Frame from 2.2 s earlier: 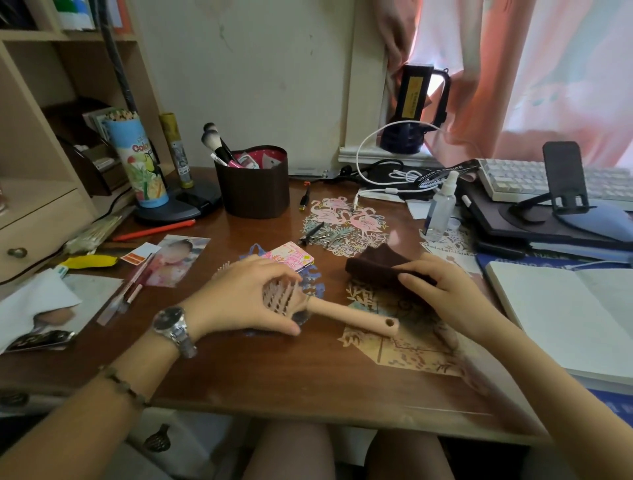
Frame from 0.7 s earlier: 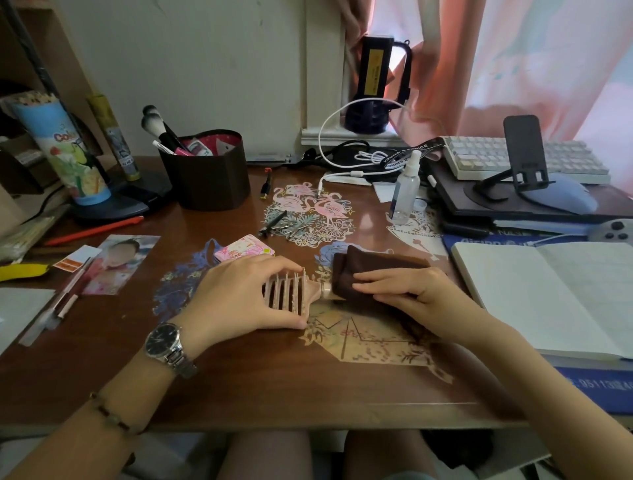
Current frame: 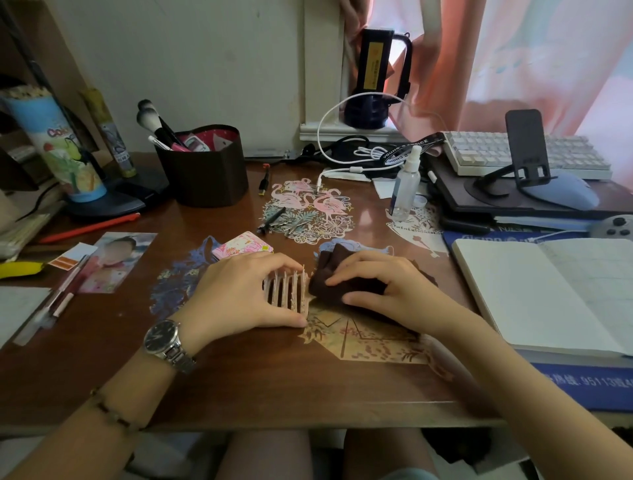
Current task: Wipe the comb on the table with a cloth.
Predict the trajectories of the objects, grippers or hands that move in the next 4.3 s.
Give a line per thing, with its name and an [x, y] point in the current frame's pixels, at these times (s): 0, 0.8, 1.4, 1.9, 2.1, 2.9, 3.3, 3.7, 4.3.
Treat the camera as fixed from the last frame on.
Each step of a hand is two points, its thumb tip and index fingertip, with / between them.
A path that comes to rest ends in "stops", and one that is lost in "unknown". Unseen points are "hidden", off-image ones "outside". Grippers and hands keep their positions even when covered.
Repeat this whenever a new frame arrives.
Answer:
beige vented hairbrush: [299, 292] [305, 290] [299, 294] [301, 293] [302, 293] [300, 300] [300, 295] [294, 286] [294, 308]
dark brown cloth: [356, 277] [373, 280] [373, 273] [374, 271] [373, 267] stops
left hand: [314, 322]/[307, 264] [312, 321]/[306, 265] [265, 336]/[280, 267] [284, 333]/[294, 262] [290, 331]/[303, 265] [295, 333]/[306, 263] [283, 326]/[303, 261] [274, 302]/[291, 270] [280, 332]/[290, 271]
right hand: [345, 294]/[327, 279] [373, 298]/[356, 283] [370, 295]/[355, 272] [380, 292]/[366, 267] [383, 279]/[374, 259] [390, 260]/[379, 241] stops

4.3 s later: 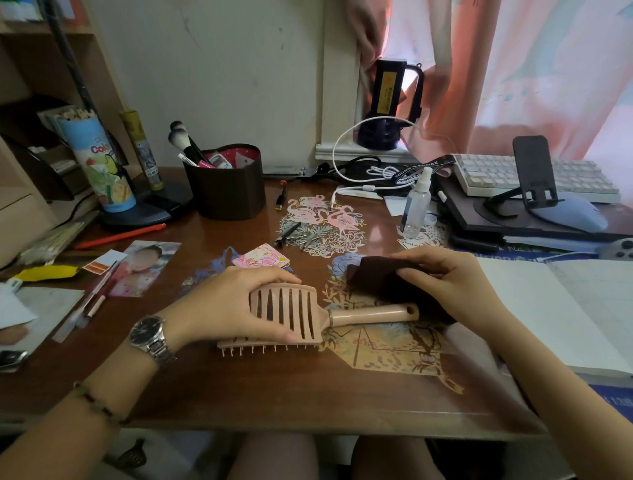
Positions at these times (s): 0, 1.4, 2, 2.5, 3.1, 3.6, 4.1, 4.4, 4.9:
beige vented hairbrush: [312, 316] [315, 311] [320, 309] [318, 309] [344, 308] [311, 305] [288, 309] [282, 310] [281, 310]
dark brown cloth: [388, 279] [379, 300] [379, 299] [401, 297] [378, 283] [370, 291] [351, 289] [338, 290] [339, 290]
left hand: [298, 337]/[308, 282] [282, 341]/[282, 280] [284, 342]/[286, 282] [286, 341]/[286, 281] [317, 339]/[314, 277] [301, 337]/[300, 281] [304, 341]/[302, 288] stops
right hand: [402, 272]/[390, 254] [382, 324]/[369, 304] [382, 324]/[369, 307] [397, 339]/[383, 302] [385, 281]/[376, 265] [352, 311]/[340, 284] [336, 322]/[318, 301] [328, 320]/[311, 302] [325, 320]/[308, 304]

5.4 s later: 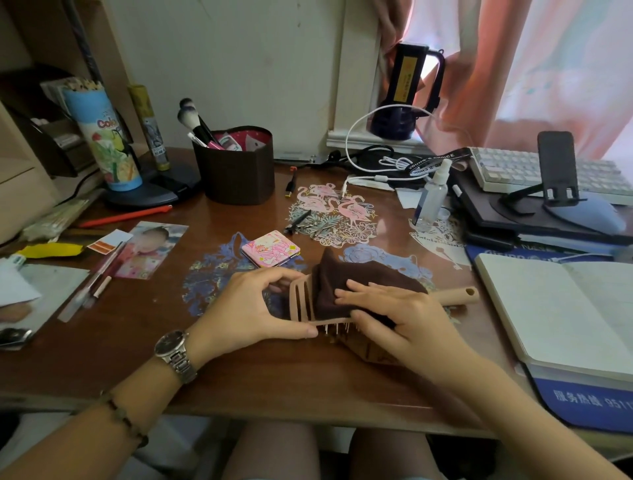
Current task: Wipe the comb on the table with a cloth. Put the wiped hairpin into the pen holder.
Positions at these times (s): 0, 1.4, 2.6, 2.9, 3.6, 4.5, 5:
beige vented hairbrush: [303, 299] [378, 285] [378, 285] [378, 285] [382, 301] [356, 272] [353, 293]
dark brown cloth: [361, 282] [400, 291] [379, 238] [378, 241] [385, 237] stops
left hand: [318, 333]/[314, 277] [370, 260]/[369, 249] [348, 216]/[354, 202] [346, 222]/[349, 208] [296, 230]/[297, 223] [289, 252]/[287, 225] [313, 232]/[316, 227]
right hand: [354, 310]/[336, 294] [443, 324]/[424, 304] [412, 258]/[398, 246] [409, 268]/[395, 254] [413, 320]/[400, 296] [394, 306]/[385, 288] [376, 328]/[381, 312]

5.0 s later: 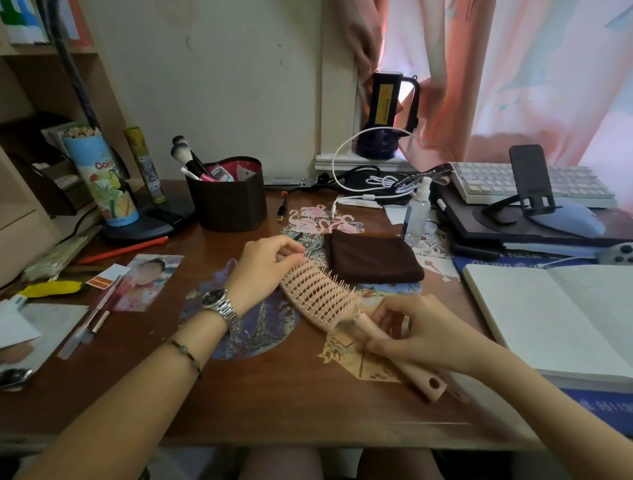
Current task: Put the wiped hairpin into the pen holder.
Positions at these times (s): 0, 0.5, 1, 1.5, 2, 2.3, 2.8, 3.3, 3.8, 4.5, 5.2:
beige vented hairbrush: [341, 312] [324, 310] [324, 304] [303, 307] [266, 284] [190, 258] [164, 268] [175, 253] [158, 268] stops
pink square compact mirror: [263, 274] [263, 274] [263, 274] [263, 274] [263, 274] [263, 274] [263, 274] [263, 274] [267, 271] [270, 287] [263, 282]
left hand: [302, 254]/[305, 249] [313, 244]/[318, 243] [346, 308]/[306, 305] [309, 349]/[291, 329] [239, 320]/[237, 305] [168, 288]/[161, 273] [142, 292]/[131, 280] [200, 267]/[171, 244] [279, 286]/[256, 248] [278, 308]/[266, 256] [282, 300]/[245, 265]
right hand: [366, 346]/[371, 329] [321, 362]/[346, 341] [381, 310]/[385, 305] [371, 321]/[377, 313] [342, 317]/[350, 311] [321, 296]/[327, 291] [284, 283]/[291, 277] [292, 288]/[300, 283] [323, 284]/[328, 279] [328, 289]/[333, 285] [318, 289]/[323, 286]

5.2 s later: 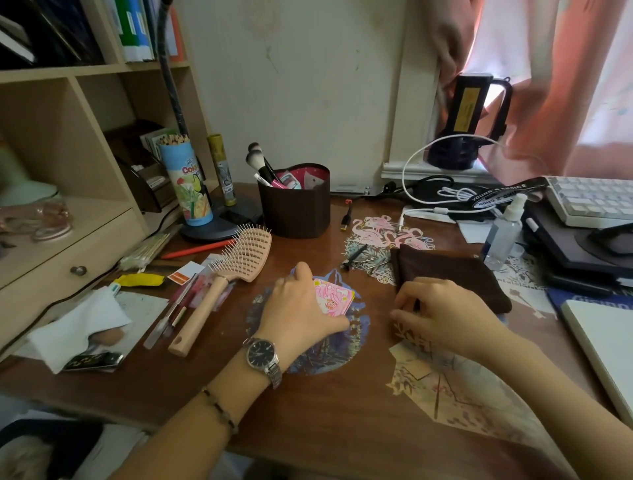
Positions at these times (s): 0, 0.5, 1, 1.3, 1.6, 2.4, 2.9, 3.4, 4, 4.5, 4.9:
pink square compact mirror: [331, 297] [304, 254] [303, 250] [303, 250] [303, 249] [300, 244] stops
left hand: [348, 317]/[311, 276] [323, 265]/[281, 236] [319, 257]/[285, 235] [319, 256]/[284, 234] [325, 255]/[290, 230] [349, 259]/[343, 253] [353, 263]/[346, 259] [354, 263]/[351, 245] [354, 274]/[352, 270] [349, 271]/[349, 265] [346, 271]/[340, 267]
right hand: [388, 310]/[393, 307] [384, 296]/[390, 295] [388, 289]/[392, 287] [390, 290]/[393, 288] [395, 291]/[398, 289] [410, 288]/[414, 285] [370, 273]/[365, 248] [357, 260]/[360, 256] [359, 245]/[361, 249] [361, 231]/[352, 233] [354, 237]/[355, 233]

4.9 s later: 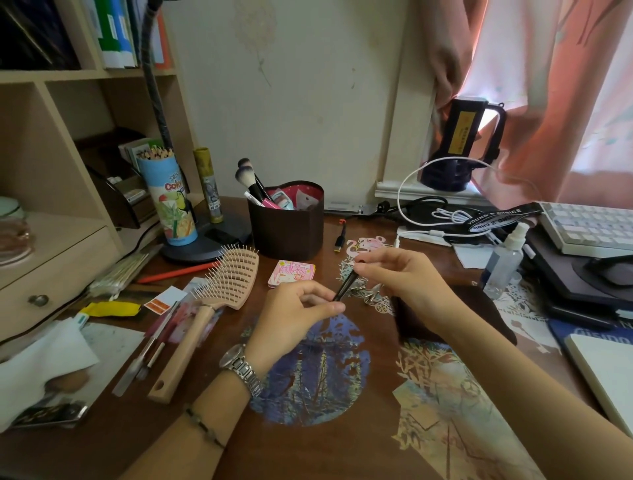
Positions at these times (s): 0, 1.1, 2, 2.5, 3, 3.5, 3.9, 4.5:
black hair clip: [347, 284] [306, 187] [297, 212] [299, 221] stops
thin metal hairpin: hidden [361, 283] [361, 283] [361, 283] [361, 283] [354, 288] [349, 263] [344, 257]
left hand: [345, 304]/[339, 299] [304, 265]/[297, 262] [301, 264]/[293, 261] [302, 267]/[296, 261] [311, 283]/[305, 274] stops
right hand: [355, 267]/[355, 261] [311, 161]/[312, 163] [295, 205]/[299, 203] [298, 214]/[301, 194] [353, 271]/[349, 265] [355, 290]/[348, 288] [347, 263]/[347, 253] [342, 248]/[341, 248]

